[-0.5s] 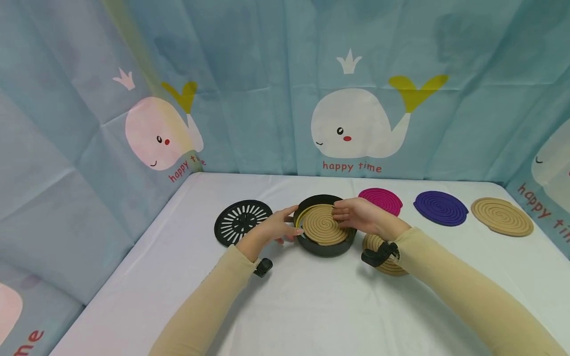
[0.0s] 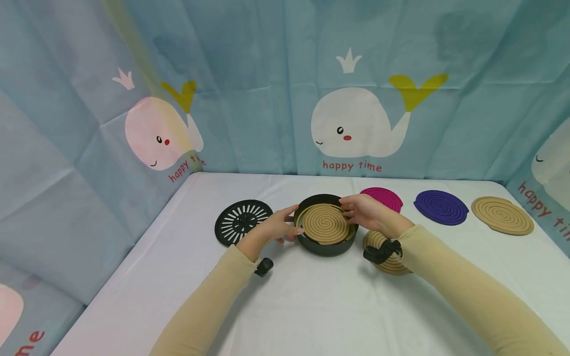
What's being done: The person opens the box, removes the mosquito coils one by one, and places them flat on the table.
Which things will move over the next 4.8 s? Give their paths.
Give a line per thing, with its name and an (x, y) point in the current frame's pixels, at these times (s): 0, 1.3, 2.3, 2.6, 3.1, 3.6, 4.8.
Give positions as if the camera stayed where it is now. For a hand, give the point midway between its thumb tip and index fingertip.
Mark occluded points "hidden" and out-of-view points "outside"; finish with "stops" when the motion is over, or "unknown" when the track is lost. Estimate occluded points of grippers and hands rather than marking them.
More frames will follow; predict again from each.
tan spiral mosquito coil: (325, 223) (325, 225) (321, 223) (318, 220) (319, 222) (320, 222) (354, 216)
right hand: (337, 201) (332, 201) (335, 196) (331, 199) (319, 214) (321, 216) (363, 207)

